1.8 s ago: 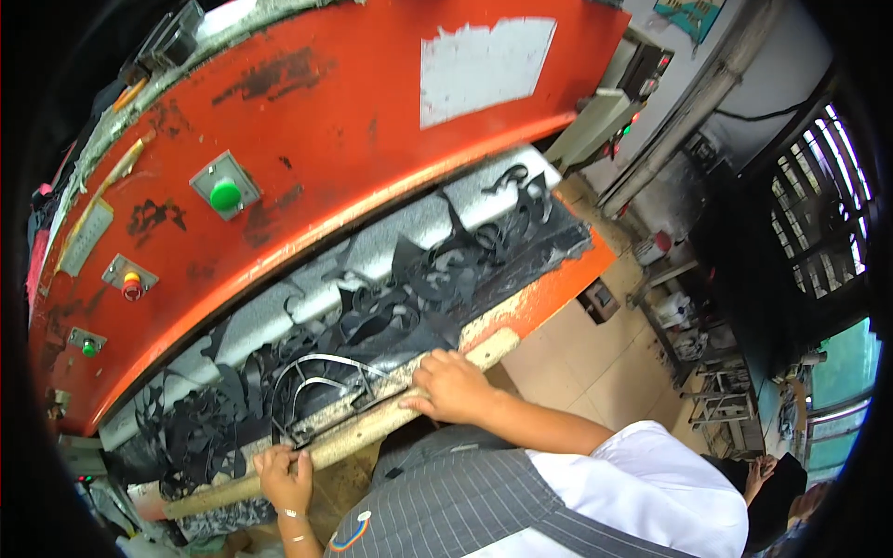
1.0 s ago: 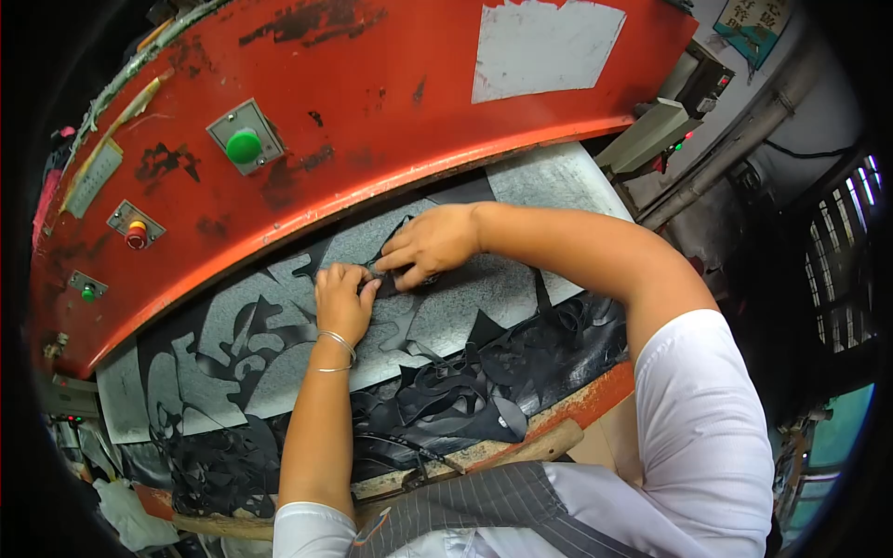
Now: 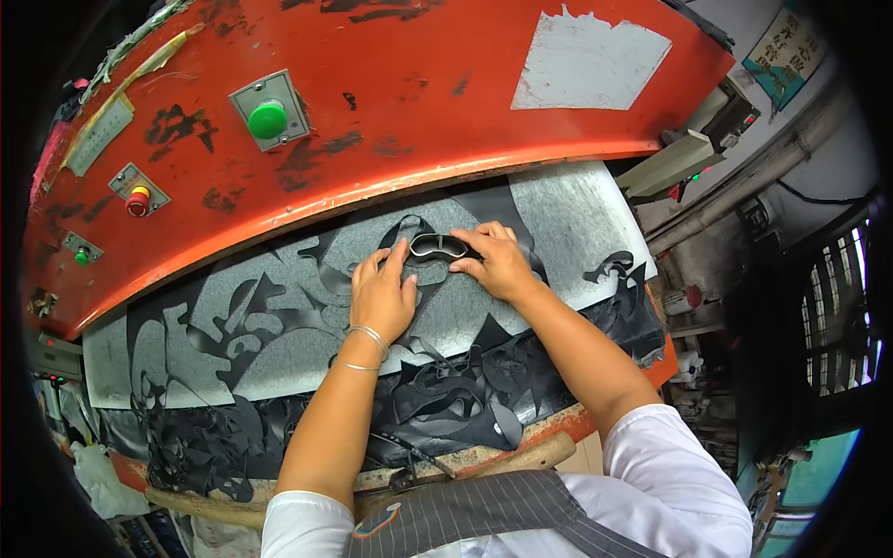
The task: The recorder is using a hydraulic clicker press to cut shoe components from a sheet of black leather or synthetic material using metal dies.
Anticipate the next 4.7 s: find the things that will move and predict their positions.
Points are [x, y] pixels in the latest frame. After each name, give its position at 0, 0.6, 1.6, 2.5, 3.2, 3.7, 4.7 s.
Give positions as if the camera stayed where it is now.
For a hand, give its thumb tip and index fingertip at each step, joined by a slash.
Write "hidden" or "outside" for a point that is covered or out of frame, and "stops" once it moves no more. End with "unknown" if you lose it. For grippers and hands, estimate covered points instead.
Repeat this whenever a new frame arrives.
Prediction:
small curved metal die: [438, 247] [444, 262] [444, 262] [481, 241] [489, 242] [486, 251] hidden
left hand: [410, 280]/[403, 243] [118, 319]/[94, 328] [413, 368]/[415, 354] [456, 284]/[452, 265] [467, 291]/[464, 262] [285, 293]/[259, 259] [378, 513]/[373, 501]
right hand: [454, 269]/[455, 232] [297, 299]/[318, 238] [476, 492]/[479, 467] [492, 251]/[491, 221] [506, 256]/[509, 227] [499, 282]/[519, 240] [475, 487]/[476, 466]

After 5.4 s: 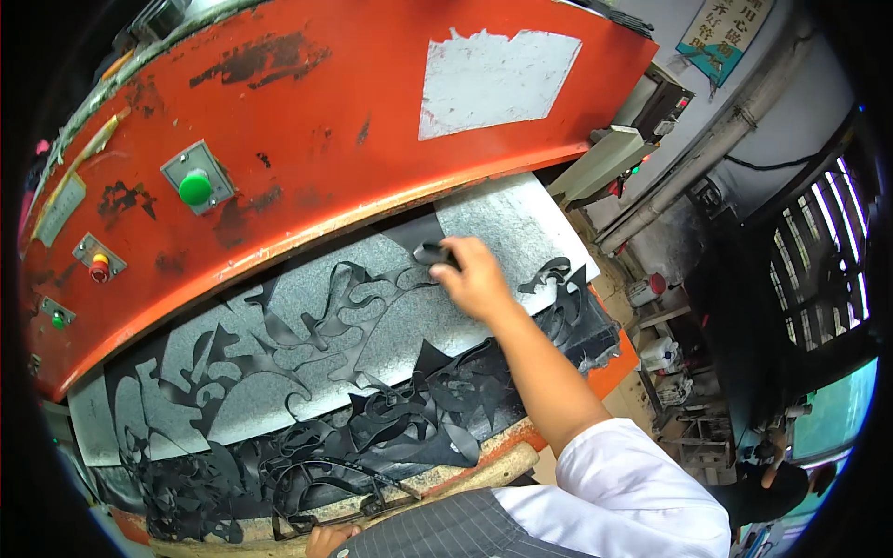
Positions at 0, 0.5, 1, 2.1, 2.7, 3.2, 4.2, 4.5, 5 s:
small curved metal die: [434, 255] [449, 249] [437, 252] hidden [457, 253] [431, 227] [407, 540] outside outside
sliding press table with grey board and wooden handle: [363, 384] [371, 389] [343, 397] [360, 411] [369, 379] [368, 384] [338, 395] stops
left hand: [355, 514]/[354, 510] [359, 522]/[359, 519] [291, 520]/[287, 515] [369, 531]/[356, 519] [371, 516]/[360, 508] [376, 514]/[367, 506] outside/[381, 540] outside outside
right hand: [441, 269]/[450, 240] [453, 274]/[465, 240] [451, 272]/[469, 237] [436, 518]/[447, 483] [452, 273]/[475, 243] [437, 241]/[444, 212] [432, 551]/[402, 532] outside outside

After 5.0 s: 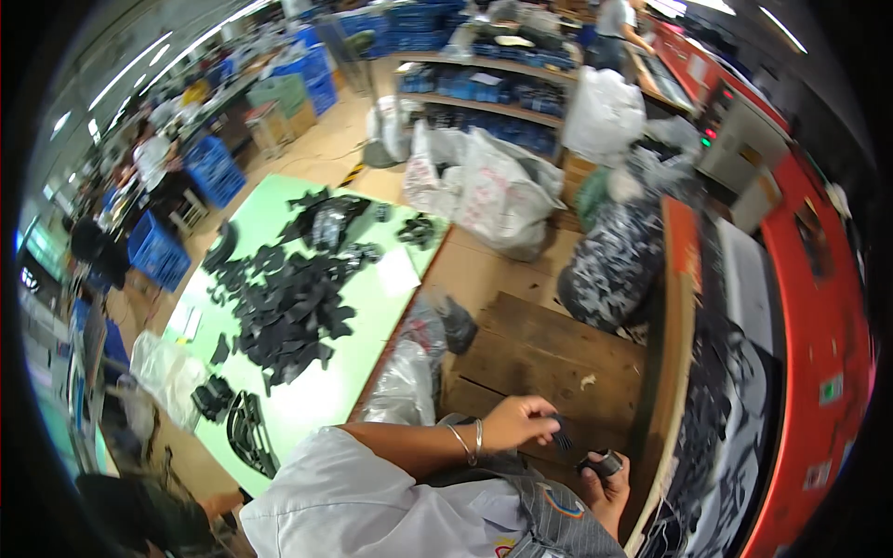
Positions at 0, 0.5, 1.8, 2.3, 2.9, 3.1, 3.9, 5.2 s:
small curved metal die: [604, 465] [650, 450] hidden hidden hidden hidden hidden hidden
large arch-shaped metal die: [655, 499] [655, 499] [655, 499] [655, 499] [655, 499] [655, 499] [655, 498] [754, 362]
black leather sheet: [739, 418] [739, 418] [765, 473] [752, 476] [743, 479] [792, 361] stops
stack of small black leather cutouts: [560, 434] [285, 309] hidden hidden hidden hidden hidden hidden
left hand: [549, 425]/[550, 421] [334, 297]/[339, 296] [767, 320]/[765, 305] [763, 305]/[752, 292] [750, 297]/[741, 281] [753, 373]/[763, 360] [714, 343]/[731, 341] [740, 319]/[754, 315]
right hand: [586, 473]/[593, 461] [648, 458]/[661, 447] outside outside outside outside [666, 477]/[656, 494] [757, 338]/[753, 347]

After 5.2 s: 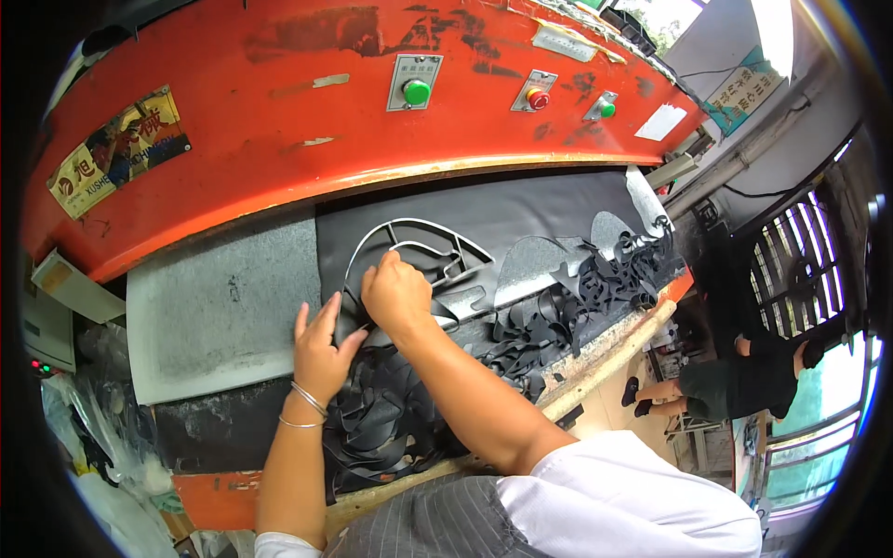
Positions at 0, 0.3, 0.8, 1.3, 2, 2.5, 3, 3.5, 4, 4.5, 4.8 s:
large arch-shaped metal die: [413, 259] [414, 263] [409, 271] [405, 275] [423, 297] [420, 293] [418, 288] [415, 283] [433, 347] [588, 273] [600, 297]
sliding press table with grey board and wooden handle: [433, 328] [433, 328] [433, 328] [433, 328] [433, 328] [433, 328] [441, 335] [456, 328] stops
arch-shaped black leather cutout: hidden hidden hidden hidden hidden hidden hidden hidden [392, 347] [588, 278] [609, 293]
left hand: [366, 335]/[337, 296] [349, 322]/[332, 286] [335, 343]/[322, 326] [330, 341]/[322, 336] [329, 344]/[311, 329] [560, 331]/[525, 362] [458, 471]/[445, 481] [413, 453]/[407, 448] [340, 285]/[387, 311] [636, 315]/[581, 271] [628, 329]/[620, 303]
right hand: [371, 268]/[388, 271] [370, 265]/[384, 270] [473, 294]/[482, 244] [474, 290]/[477, 255] [557, 254]/[577, 221] [686, 217]/[695, 203] [525, 458]/[517, 440] [408, 352]/[408, 322] [477, 388]/[453, 376] [618, 393]/[630, 328] [644, 372]/[636, 340]

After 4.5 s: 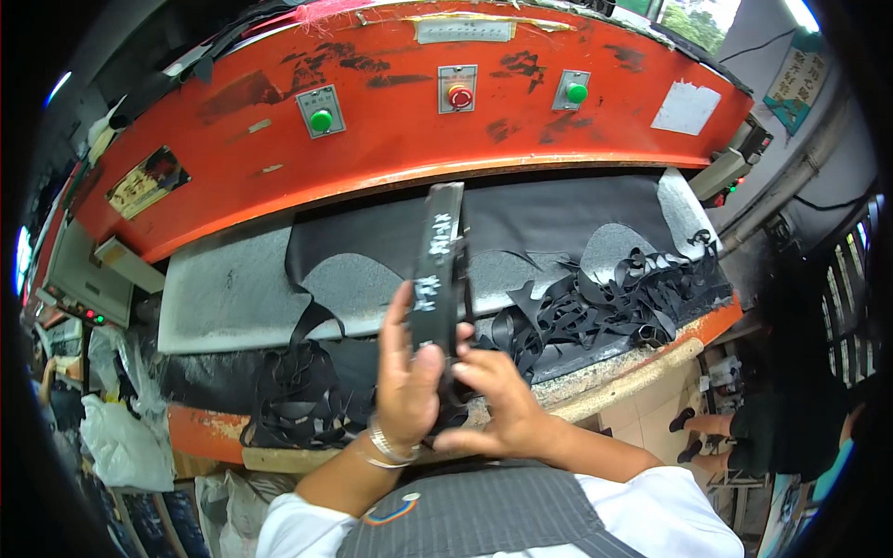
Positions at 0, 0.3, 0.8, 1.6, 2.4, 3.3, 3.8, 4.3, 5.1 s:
large arch-shaped metal die: [444, 293] [487, 323] [435, 285] [436, 247] [431, 254] [431, 254] [431, 254] [431, 251] [486, 366]
arch-shaped black leather cutout: [465, 300] [517, 322] [331, 388] [373, 388] stops
left hand: [428, 346]/[407, 288] [465, 365]/[495, 334] [349, 396]/[351, 392] [373, 257]/[361, 217] [361, 263]/[342, 234] [461, 458]/[450, 448] [463, 450]/[448, 447] [406, 329]/[417, 323] [444, 362]/[491, 364]
right hand: [448, 434]/[457, 363] [522, 427]/[496, 384] [474, 335]/[436, 319] [476, 266]/[482, 219] [484, 246]/[503, 203] [506, 451]/[498, 418] [498, 442]/[484, 420] [439, 283]/[423, 239] [504, 367]/[482, 335]

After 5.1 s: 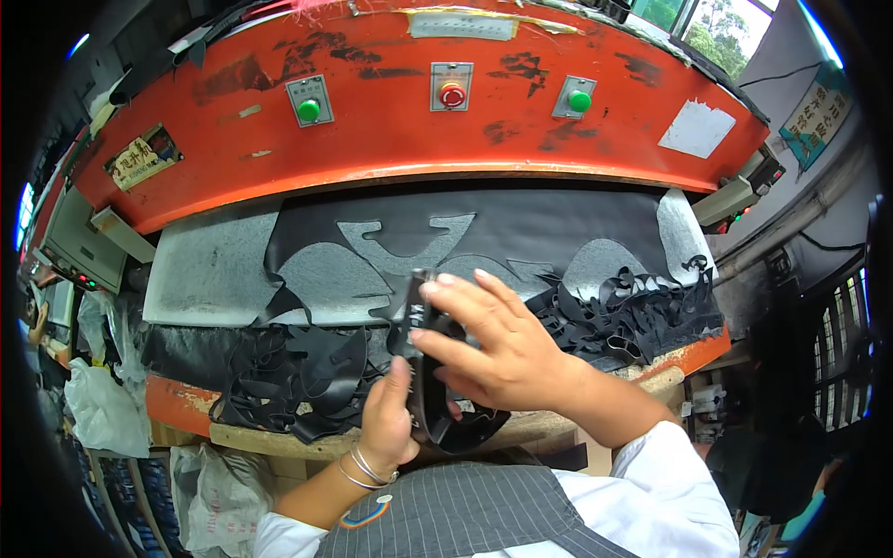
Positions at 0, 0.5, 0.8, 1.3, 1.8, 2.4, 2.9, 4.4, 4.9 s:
large arch-shaped metal die: [444, 365] [488, 369] [428, 262] [347, 234] [360, 223] [372, 227] [380, 233] [367, 218] [363, 222]
arch-shaped black leather cutout: [453, 405] [375, 339] [308, 388] [317, 393] [317, 393] [317, 393] hidden hidden hidden
left hand: [390, 358]/[441, 366] [370, 354]/[401, 359] [286, 385]/[275, 380] [279, 258]/[274, 235] [296, 234]/[285, 212] [307, 240]/[298, 218] [312, 244]/[303, 221] [299, 230]/[292, 215] [300, 229]/[292, 214]
right hand: [449, 372]/[425, 337] [511, 344]/[506, 333] [441, 244]/[466, 239] [363, 216]/[386, 218] [379, 199]/[400, 201] [419, 234]/[423, 208] [433, 236]/[438, 222] [428, 232]/[434, 207] [473, 298]/[481, 286]

